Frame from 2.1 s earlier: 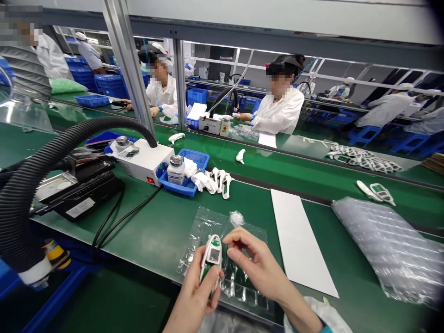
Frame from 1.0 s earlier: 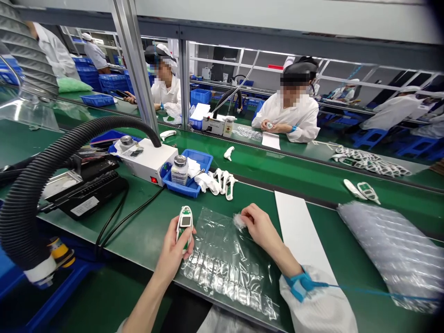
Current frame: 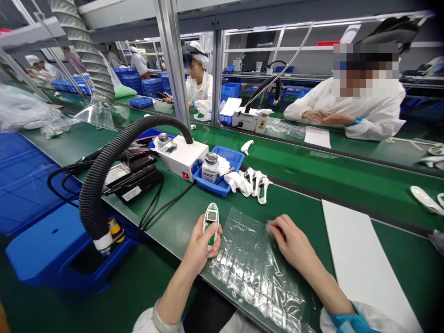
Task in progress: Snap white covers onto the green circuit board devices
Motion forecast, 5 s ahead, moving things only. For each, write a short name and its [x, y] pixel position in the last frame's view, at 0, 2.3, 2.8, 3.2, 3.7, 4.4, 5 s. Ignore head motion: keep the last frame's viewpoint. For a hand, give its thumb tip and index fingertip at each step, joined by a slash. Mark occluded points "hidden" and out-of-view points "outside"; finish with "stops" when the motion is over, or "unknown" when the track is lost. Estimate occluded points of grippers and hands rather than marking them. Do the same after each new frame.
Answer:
green circuit board device: [210, 225] [212, 220] [233, 282] [202, 297] [202, 295] [208, 299] [212, 303]
white cover with buttons: hidden [292, 201] [259, 307] [220, 314] [219, 307] [228, 314] [231, 318]
white open plastic shell: [263, 190] [283, 190] [277, 195] stops
left hand: [219, 221]/[217, 225] [224, 220]/[215, 213] [252, 299]/[249, 287] [221, 309]/[216, 314] [220, 306]/[214, 310] [229, 312]/[222, 316] [232, 314]/[226, 315]
right hand: [272, 225]/[272, 232] [302, 196]/[296, 200] [270, 283]/[265, 292] [250, 268]/[249, 276] [250, 267]/[249, 275] [251, 278]/[253, 295] [242, 282]/[241, 296]

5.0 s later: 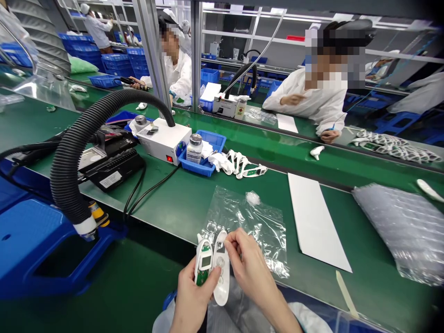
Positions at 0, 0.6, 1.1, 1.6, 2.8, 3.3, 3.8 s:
green circuit board device: [204, 262] [189, 266] [93, 273] [95, 268] [116, 293] [107, 288] [85, 267]
white cover with buttons: [221, 268] [209, 271] [116, 258] hidden [148, 294] [131, 278] [105, 257]
left hand: [222, 265]/[216, 268] [210, 267]/[204, 278] [79, 261]/[110, 254] [81, 257]/[110, 250] [108, 278]/[129, 272] [94, 275]/[123, 269] [72, 255]/[101, 254]
right hand: [229, 240]/[228, 250] [209, 253]/[217, 256] [115, 237]/[114, 253] unknown

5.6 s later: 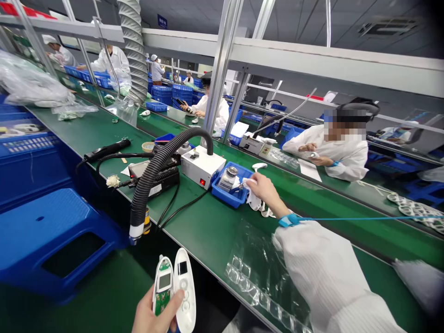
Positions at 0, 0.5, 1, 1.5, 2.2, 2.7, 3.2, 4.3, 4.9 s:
green circuit board device: hidden [161, 279] [147, 297] [151, 326] [155, 332] [158, 331] [158, 327] [160, 324] [155, 326]
white cover with buttons: hidden [181, 281] [171, 302] outside outside outside outside stops
white wiping cloth: [253, 194] [240, 183] [238, 210] [183, 298] [208, 332] outside outside outside [221, 317]
right hand: [247, 180]/[249, 181] [232, 172]/[232, 174] [234, 210]/[230, 202] [189, 309]/[170, 304] [199, 290]/[191, 288] [198, 304]/[187, 302] [194, 308]/[184, 309] [207, 318]/outside [214, 298]/[206, 302]

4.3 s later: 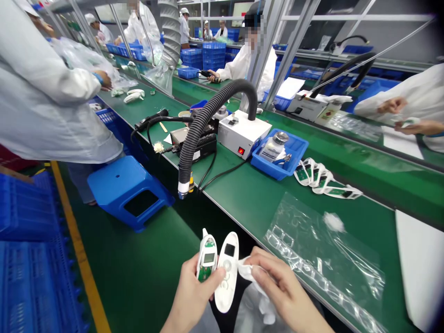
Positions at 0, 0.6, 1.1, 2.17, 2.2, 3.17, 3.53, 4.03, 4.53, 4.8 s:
green circuit board device: [207, 258] [204, 259] [204, 257] [266, 247] [271, 249] [330, 286] [332, 288] outside outside outside
white cover with buttons: [226, 272] [227, 273] [227, 273] [301, 276] [306, 278] [341, 288] [344, 291] outside outside outside
white wiping cloth: [255, 285] [259, 268] [269, 265] [293, 159] stops
left hand: [226, 266]/[220, 273] [227, 265]/[220, 272] [228, 265]/[219, 272] [302, 268]/[281, 247] [308, 271]/[286, 250] [353, 287]/[327, 261] [359, 292]/[342, 276] unknown
right hand: [250, 265]/[242, 278] [256, 253]/[247, 254] [273, 248]/[259, 255] [319, 277]/[281, 263] [323, 278]/[286, 265] [341, 304]/[321, 278] [341, 307]/[318, 278] outside outside outside/[429, 322]

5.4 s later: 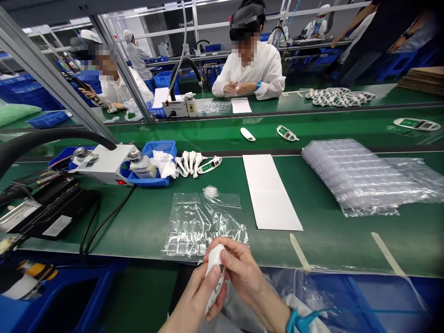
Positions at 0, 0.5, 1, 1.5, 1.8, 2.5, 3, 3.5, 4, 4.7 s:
green circuit board device: [214, 274] [221, 269] [267, 212] [267, 206] [265, 224] [239, 242] [237, 244] [232, 244] [232, 253] [228, 192]
white cover with buttons: [218, 280] [221, 271] [270, 217] [270, 210] [263, 226] [242, 243] [240, 245] [238, 247] [236, 254] [231, 191]
left hand: [218, 265]/[227, 287] [217, 245]/[231, 280] [269, 202]/[277, 210] [272, 202]/[274, 210] [257, 206]/[273, 225] [233, 220]/[253, 246] [234, 222]/[250, 248] [238, 227]/[245, 244] [232, 236]/[243, 242] [190, 216]/[191, 203]
right hand: [220, 252]/[209, 251] [228, 269]/[218, 231] [297, 217]/[294, 220] [311, 214]/[312, 222] [285, 231]/[290, 244] [248, 221]/[247, 232] [247, 222]/[246, 233] [243, 226]/[240, 234] [234, 223]/[230, 228] [240, 173]/[237, 181]

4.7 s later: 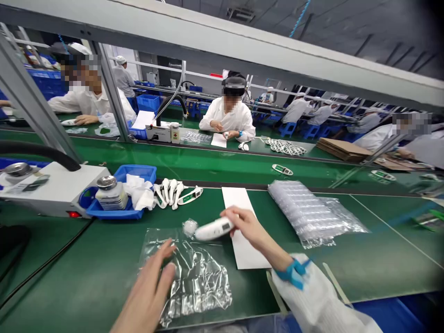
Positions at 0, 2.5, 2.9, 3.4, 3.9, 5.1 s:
green circuit board device: [214, 230] [256, 158] stops
green circuit board device: [282, 169] [249, 163] [247, 164] [240, 251] hidden outside
right hand: [225, 209]/[221, 217] [247, 167]/[250, 161] [244, 168]/[246, 165] [222, 258]/[230, 262] [203, 319]/[200, 312] [171, 299]/[176, 319]

